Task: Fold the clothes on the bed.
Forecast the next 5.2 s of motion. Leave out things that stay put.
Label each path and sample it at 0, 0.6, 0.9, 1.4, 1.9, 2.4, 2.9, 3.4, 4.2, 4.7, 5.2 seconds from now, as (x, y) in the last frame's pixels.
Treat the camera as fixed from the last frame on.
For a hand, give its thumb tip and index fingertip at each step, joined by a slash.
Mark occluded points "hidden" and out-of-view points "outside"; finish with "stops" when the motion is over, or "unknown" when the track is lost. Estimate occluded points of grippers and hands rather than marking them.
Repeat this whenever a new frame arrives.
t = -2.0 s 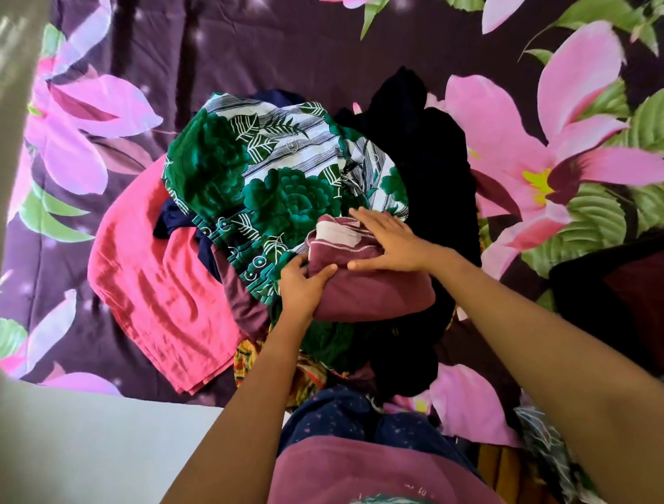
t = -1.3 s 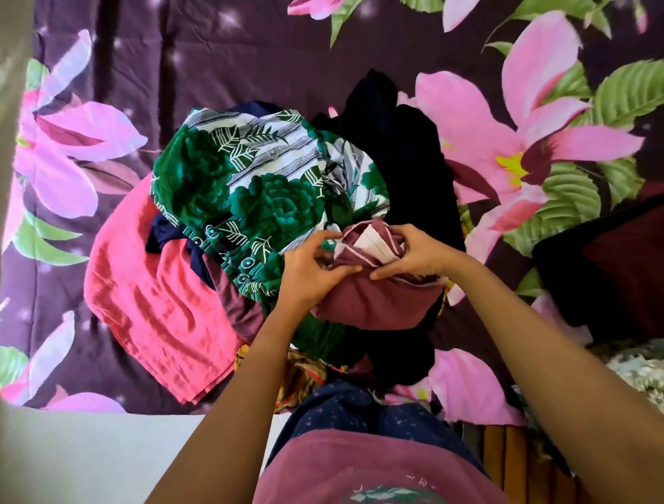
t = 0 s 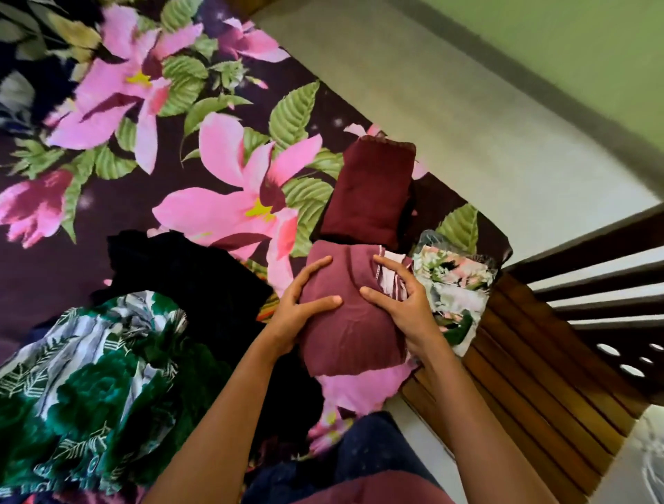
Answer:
mauve folded garment with white stripes: (353, 307) (369, 198) (367, 205) (369, 186) (379, 170) stops
green floral striped garment: (93, 390) (93, 390) (93, 390) (93, 390) (93, 390) (93, 390) (136, 370) (151, 368) (106, 357) outside outside
left hand: (344, 305)/(335, 261) (369, 167)/(352, 151) (367, 190)/(351, 168) (331, 221)/(326, 211) (197, 430)/(189, 407) outside (108, 497)/(102, 481) (124, 437)/(121, 431) outside unknown
right hand: (359, 293)/(369, 262) (380, 179)/(403, 155) (376, 194)/(398, 169) (370, 213)/(380, 192) (216, 407)/(227, 371) outside/(147, 486) (136, 440)/(132, 415) (147, 392)/(147, 388) outside outside unknown

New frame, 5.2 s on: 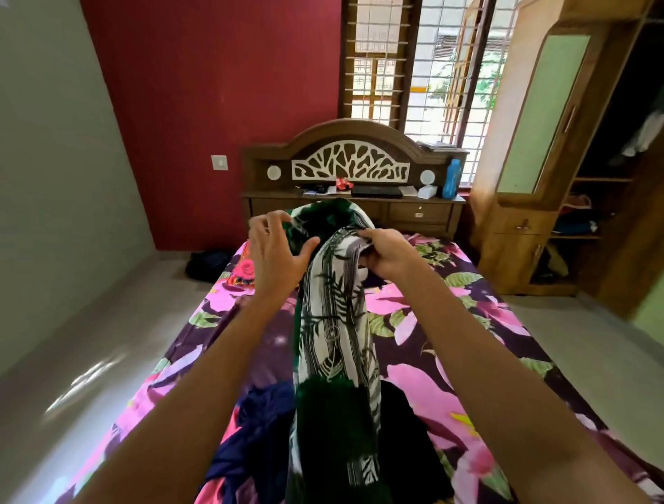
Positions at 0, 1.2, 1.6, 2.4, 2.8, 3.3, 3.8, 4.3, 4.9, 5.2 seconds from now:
green floral striped garment: (335, 353) (317, 346) (335, 350) (335, 351) (332, 326) (318, 306) (330, 319) (336, 336) (336, 395) (331, 365)
left hand: (319, 239)/(291, 222) (269, 190)/(276, 197) (335, 240)/(321, 234) (337, 283)/(329, 277) (317, 214)/(332, 227) (296, 168)/(324, 175) (249, 186)/(278, 193) (260, 232)/(268, 227) (236, 286)/(215, 286) (227, 224)/(221, 232)
right hand: (356, 236)/(352, 237) (343, 310)/(347, 301) (338, 194)/(335, 213) (345, 218)/(333, 204) (376, 265)/(372, 277) (377, 330)/(373, 348) (408, 244)/(383, 264) (420, 243)/(411, 238) (434, 294)/(443, 291) (435, 245)/(431, 244)

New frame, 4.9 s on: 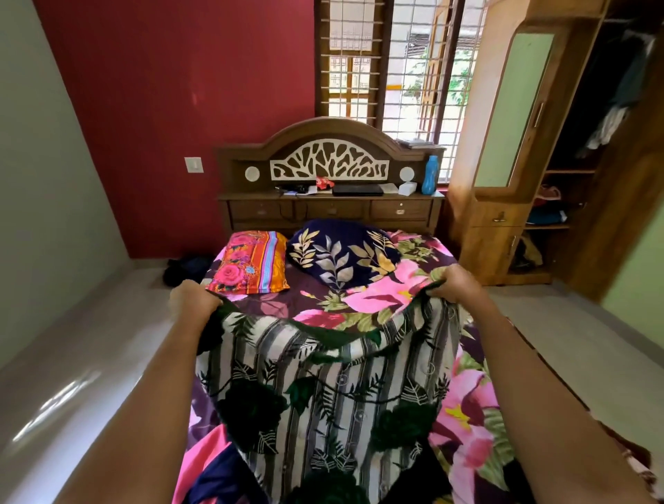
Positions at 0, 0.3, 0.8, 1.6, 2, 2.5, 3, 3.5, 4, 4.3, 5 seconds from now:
green floral striped garment: (330, 400) (324, 371) (324, 308) (311, 332) (300, 332) (333, 352) (336, 373) (338, 370) (343, 364) (349, 365) (349, 308)
left hand: (220, 296)/(197, 298) (207, 231)/(201, 240) (231, 146)/(272, 151) (298, 152)/(309, 174) (249, 156)/(264, 181) (274, 195)/(253, 186) (348, 220)/(345, 210) (340, 232)/(335, 230) (340, 222)/(343, 225) (347, 262)/(307, 276) (285, 186)/(272, 171)
right hand: (426, 293)/(434, 289) (425, 243)/(421, 242) (410, 174)/(396, 176) (344, 257)/(337, 257) (380, 248)/(376, 235) (373, 198)/(371, 185) (355, 208)/(346, 199) (368, 200)/(358, 192) (378, 193)/(370, 186) (393, 188)/(386, 180) (455, 130)/(474, 102)

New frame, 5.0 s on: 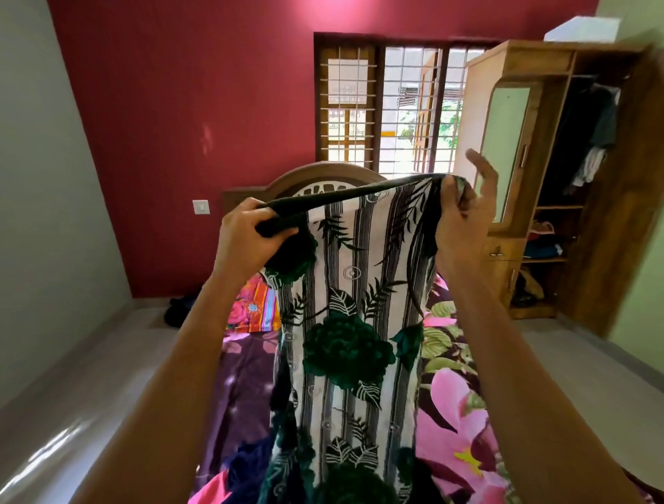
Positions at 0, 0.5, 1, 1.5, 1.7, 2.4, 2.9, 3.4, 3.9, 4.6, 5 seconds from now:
green floral striped garment: (351, 343) (325, 361) (361, 382) (292, 487) outside hidden outside outside outside outside outside
left hand: (291, 232)/(280, 219) (267, 233)/(263, 221) (252, 307)/(267, 267) (203, 368)/(196, 310) (123, 471)/(137, 385) unknown
right hand: (437, 184)/(451, 162) (410, 211)/(408, 203) (413, 217)/(402, 228) (280, 261)/(273, 288) (147, 297)/(128, 338) outside (102, 304)/(95, 313) (46, 360)/(22, 367) outside outside (126, 450)/(127, 457)

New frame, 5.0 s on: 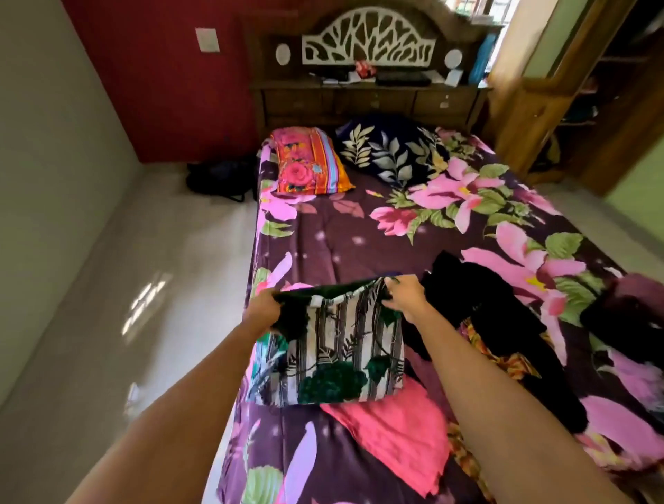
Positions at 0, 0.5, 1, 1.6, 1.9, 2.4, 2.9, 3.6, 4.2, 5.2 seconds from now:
green floral striped garment: (330, 345) (338, 146) (327, 322) (337, 394) (339, 360) (336, 315) (334, 305) (336, 315) (337, 313) (300, 309)
left hand: (277, 285)/(286, 285) (259, 123)/(272, 103) (260, 379)/(276, 365) (270, 495)/(279, 486) (286, 404)/(289, 395) (289, 284)/(290, 282) (320, 283)/(307, 276) (338, 332)/(327, 331) (343, 343)/(331, 335) (293, 318)/(290, 330)
right hand: (386, 267)/(384, 272) (432, 107)/(423, 111) (394, 361)/(394, 366) (412, 472)/(434, 483) (402, 385)/(419, 396) (370, 268)/(378, 273) (348, 281)/(352, 274) (374, 333)/(379, 334) (377, 336)/(384, 334) (301, 326)/(303, 324)

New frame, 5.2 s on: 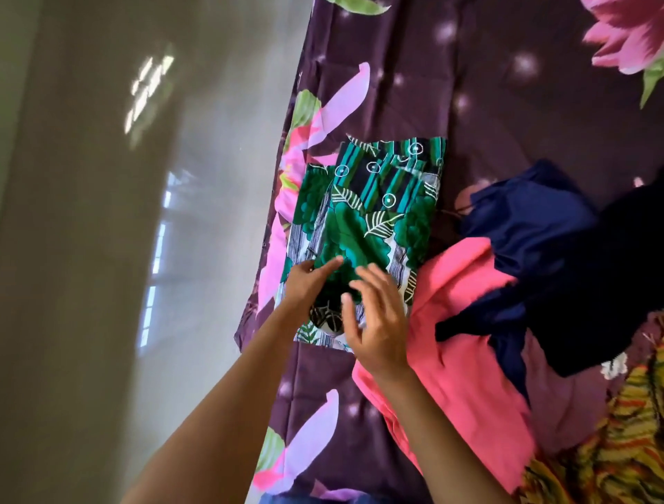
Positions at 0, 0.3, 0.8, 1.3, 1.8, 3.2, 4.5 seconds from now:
green floral striped garment: (358, 239) (359, 231) (347, 250) (345, 252) (352, 248) (363, 263) (368, 259)
left hand: (341, 253)/(331, 270) (312, 250)/(313, 249) (311, 323)/(299, 335) (273, 345)/(277, 338) (338, 305)/(333, 271) (334, 282)/(334, 270) (359, 257)/(333, 236)
right hand: (352, 293)/(357, 280) (342, 312)/(354, 274) (343, 350)/(357, 316) (358, 368)/(343, 327) (361, 297)/(358, 267) (418, 234)/(402, 236) (350, 230)/(352, 196)

